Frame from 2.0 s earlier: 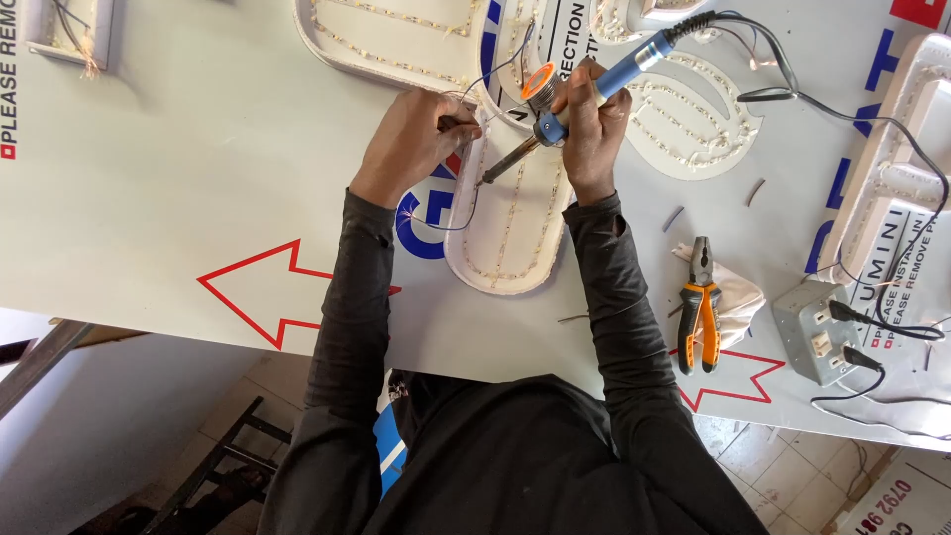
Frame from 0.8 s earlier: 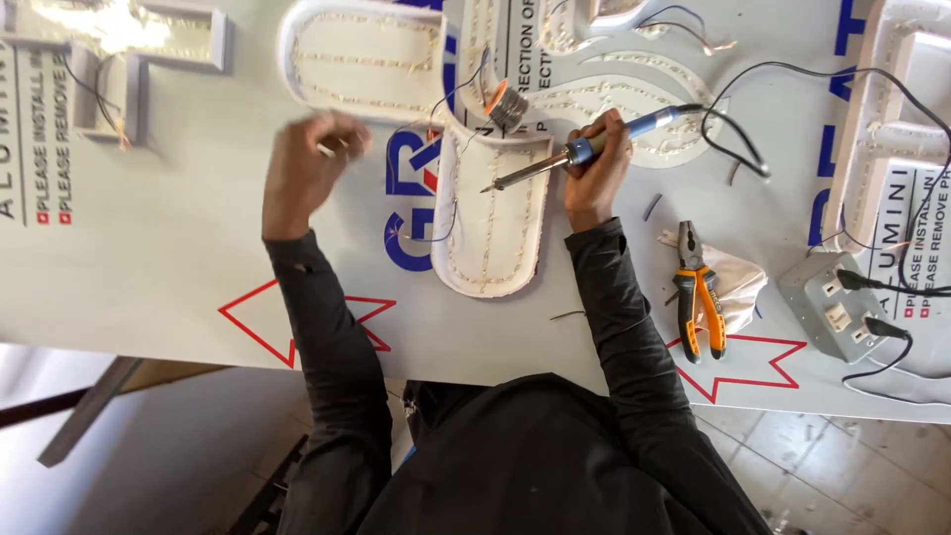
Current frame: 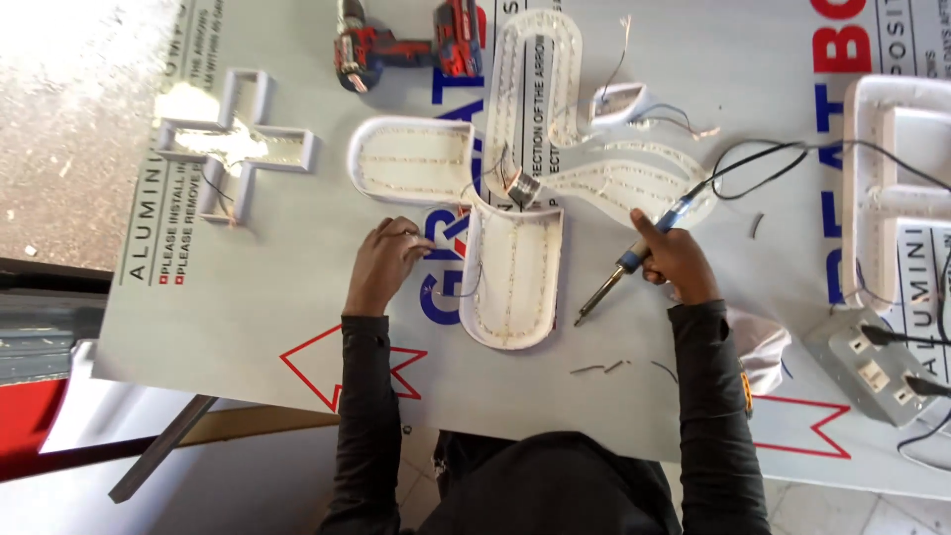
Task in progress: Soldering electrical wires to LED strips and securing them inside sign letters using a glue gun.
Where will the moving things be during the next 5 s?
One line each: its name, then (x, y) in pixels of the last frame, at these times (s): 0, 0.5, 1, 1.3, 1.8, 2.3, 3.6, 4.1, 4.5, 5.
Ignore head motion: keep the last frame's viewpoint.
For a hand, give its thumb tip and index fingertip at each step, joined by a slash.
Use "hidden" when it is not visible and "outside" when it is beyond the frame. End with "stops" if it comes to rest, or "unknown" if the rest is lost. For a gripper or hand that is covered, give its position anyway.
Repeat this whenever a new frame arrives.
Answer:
orange and black pliers: (746, 392) (710, 340) (719, 341) (662, 334) (627, 334) (631, 336) (705, 322) (843, 301) (745, 292) (745, 292)
short thin wire: (440, 248) (447, 245) (558, 300) (612, 316) (598, 305) (601, 308) hidden hidden hidden (602, 301)
left hand: (431, 250)/(433, 248) (428, 261)/(438, 240) (559, 306)/(560, 301) (619, 324)/(615, 316) (600, 307)/(601, 297) (606, 308)/(606, 300) (704, 398)/(767, 404) (524, 241)/(539, 231) (532, 249)/(548, 245) (599, 298)/(601, 281)
right hand: (630, 212)/(641, 254) (684, 335)/(722, 325) (717, 343)/(731, 338) (654, 353)/(654, 317) (622, 356)/(612, 341) (626, 354)/(612, 350) (674, 280)/(695, 322) (841, 280)/(848, 296) (647, 306)/(658, 300) (622, 313)/(622, 319)

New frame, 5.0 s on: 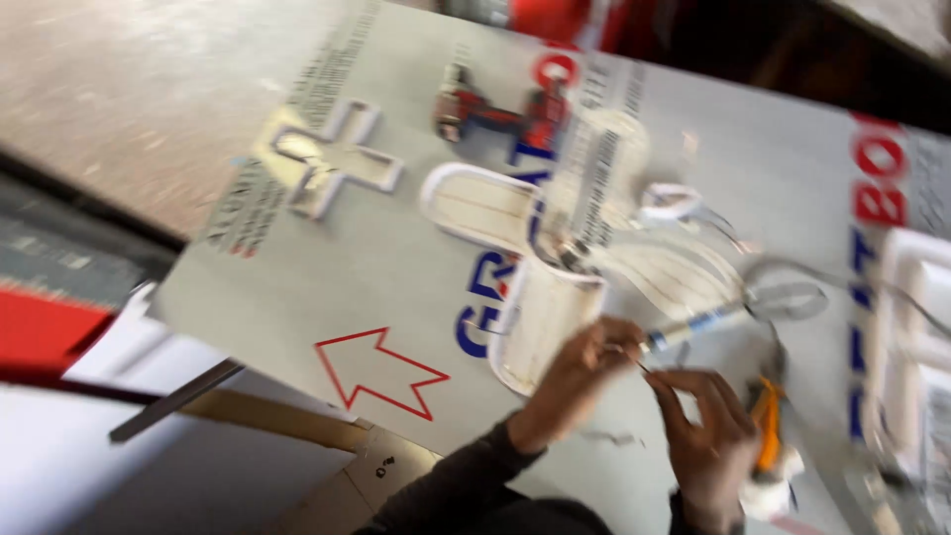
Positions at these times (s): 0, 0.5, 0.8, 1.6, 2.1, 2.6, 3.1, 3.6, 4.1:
blue soldering iron: (676, 333) (676, 333) (676, 333) (676, 333) (666, 338) (681, 298) (691, 312) (633, 308) (625, 310)
short thin wire: (639, 361) (614, 366) (595, 386) (564, 398) (486, 358) (521, 277) (519, 295) (517, 315) (523, 312)
left hand: (638, 357)/(641, 343) (623, 369)/(619, 352) (588, 357)/(596, 396) (565, 404)/(560, 399) (481, 364)/(484, 357) (525, 280)/(523, 280) (546, 288)/(536, 292) (510, 315)/(518, 315) (528, 314)/(524, 312)
right hand: (657, 376)/(655, 382) (648, 375)/(635, 381) (614, 395)/(617, 406) (575, 394)/(581, 413) (686, 321)/(683, 352) (731, 303)/(693, 293) (709, 299)/(691, 305) (655, 296)/(635, 299) (649, 297)/(628, 302)

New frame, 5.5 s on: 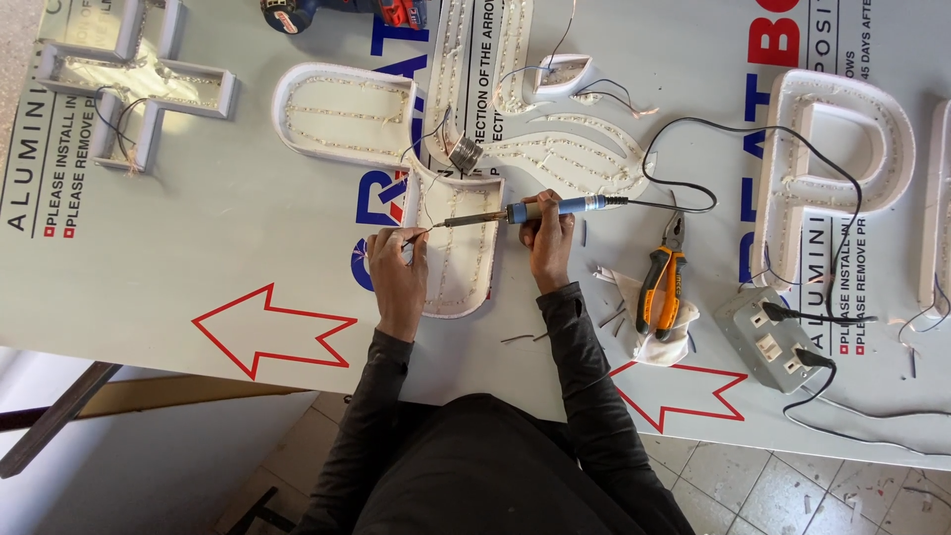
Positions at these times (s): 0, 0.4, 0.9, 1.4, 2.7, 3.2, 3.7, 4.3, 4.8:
blue soldering iron: (522, 213) (521, 211) (565, 209) (572, 224) (602, 253) stops
orange and black pliers: (664, 267) (664, 267) (664, 267) (664, 267) (583, 314) (573, 305) (538, 309) (514, 309) (512, 311)
short thin wire: (418, 235) (418, 232) (419, 234) (358, 234) (465, 273) (454, 282) (470, 283) (470, 290) (470, 291)
left hand: (423, 234)/(421, 232) (424, 234)/(421, 230) (425, 237)/(422, 231) (365, 233)/(361, 234) (478, 271)/(474, 271) (466, 281)/(459, 282) (490, 285)/(477, 279) (490, 289)/(484, 285) (490, 292)/(486, 289)
right hand: (544, 190)/(522, 203) (544, 189)/(521, 201) (588, 190)/(563, 205) (589, 198)/(598, 222) (571, 322)/(563, 306) (560, 309)/(555, 313) (530, 333)/(519, 314) (511, 332)/(498, 325) (511, 326)/(497, 322)

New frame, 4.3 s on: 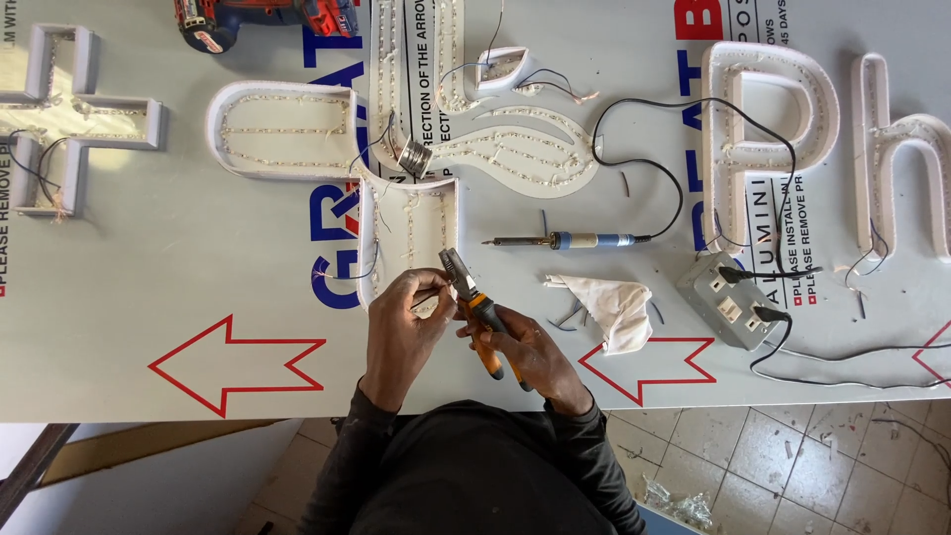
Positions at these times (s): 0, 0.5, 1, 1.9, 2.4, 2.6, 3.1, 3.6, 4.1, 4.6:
blue soldering iron: (562, 239) (562, 239) (562, 239) (562, 239) (562, 239) (546, 234) (529, 176) (428, 160) (421, 177) (420, 182)
orange and black pliers: (478, 308) (476, 310) (488, 316) (651, 295) stops
short thin wire: (431, 294) (431, 296) (444, 303) (321, 276) (352, 267) (358, 260) (368, 255) stops
left hand: (451, 290)/(445, 287) (452, 294)/(447, 291) (461, 299)/(458, 297) (324, 281)/(324, 267) (356, 266)/(350, 268) (367, 258)/(361, 258) stops
right hand: (477, 331)/(464, 326) (476, 325)/(463, 323) (476, 324)/(480, 356) (629, 308)/(659, 312) (582, 236)/(571, 263) (580, 229)/(573, 261) (590, 173)/(573, 199) (481, 148)/(472, 168) (461, 163)/(456, 181) (449, 169)/(446, 187)

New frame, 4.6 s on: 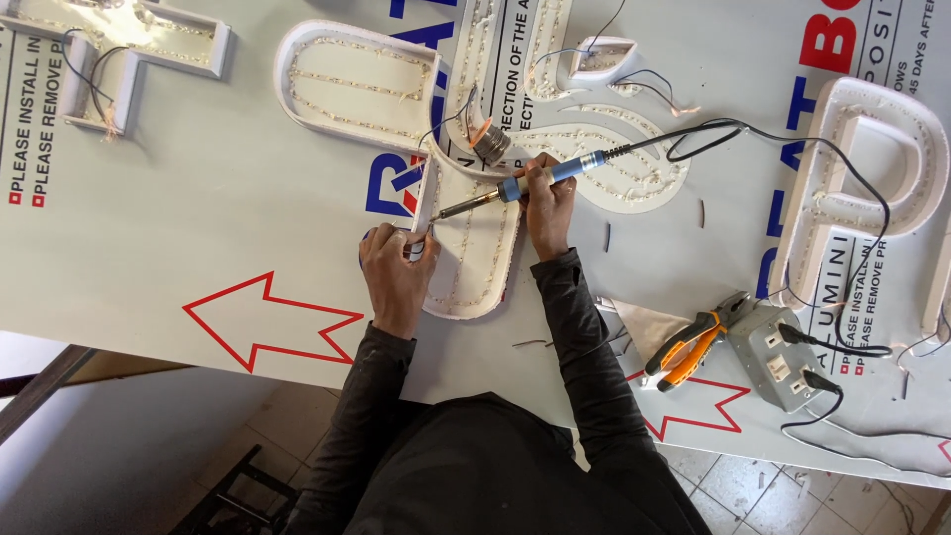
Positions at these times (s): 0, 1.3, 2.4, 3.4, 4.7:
blue soldering iron: (520, 186) (544, 179) (552, 178) (610, 182) outside
orange solder spool: (490, 141) (490, 141) (490, 141) (495, 142) (206, 180)
left hand: (432, 236)/(423, 241) (434, 235)/(422, 238) (426, 237)/(421, 232) (508, 160)/(489, 129) (238, 201)/(206, 180)
right hand: (529, 161)/(521, 178) (565, 156)/(552, 172) (575, 156)/(562, 171) (627, 156)/(625, 173) outside

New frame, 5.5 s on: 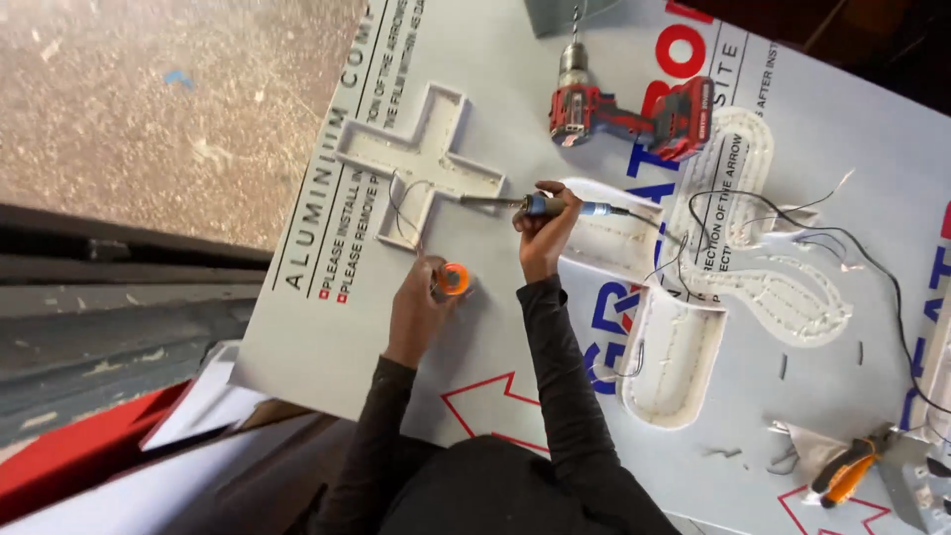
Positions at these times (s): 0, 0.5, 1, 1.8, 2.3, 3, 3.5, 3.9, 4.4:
blue soldering iron: (541, 205) (513, 213) (519, 232) (521, 227) (530, 217) (510, 161) (537, 158) (564, 156) (535, 161)
orange solder spool: (452, 279) (440, 275) (449, 275) (461, 286) (457, 284) (420, 278) stops
dark wire pair with copper ends: (409, 213) (409, 213) (409, 213) (409, 213) (409, 213) (409, 213) (400, 183) (484, 268) (482, 275)
left hand: (475, 293)/(445, 268) (456, 288)/(434, 262) (458, 288)/(446, 267) (472, 301)/(459, 269) (459, 296)/(453, 256) (437, 276)/(405, 255) (400, 185)/(396, 185) (485, 245)/(468, 238) (433, 331)/(436, 318)
right hand: (567, 187)/(542, 185) (540, 212)/(517, 197) (537, 234)/(512, 219) (534, 219)/(518, 211) (545, 210)/(529, 204) (523, 143)/(512, 150) (549, 141)/(537, 144) (581, 149)/(565, 149) (545, 145)/(539, 155)

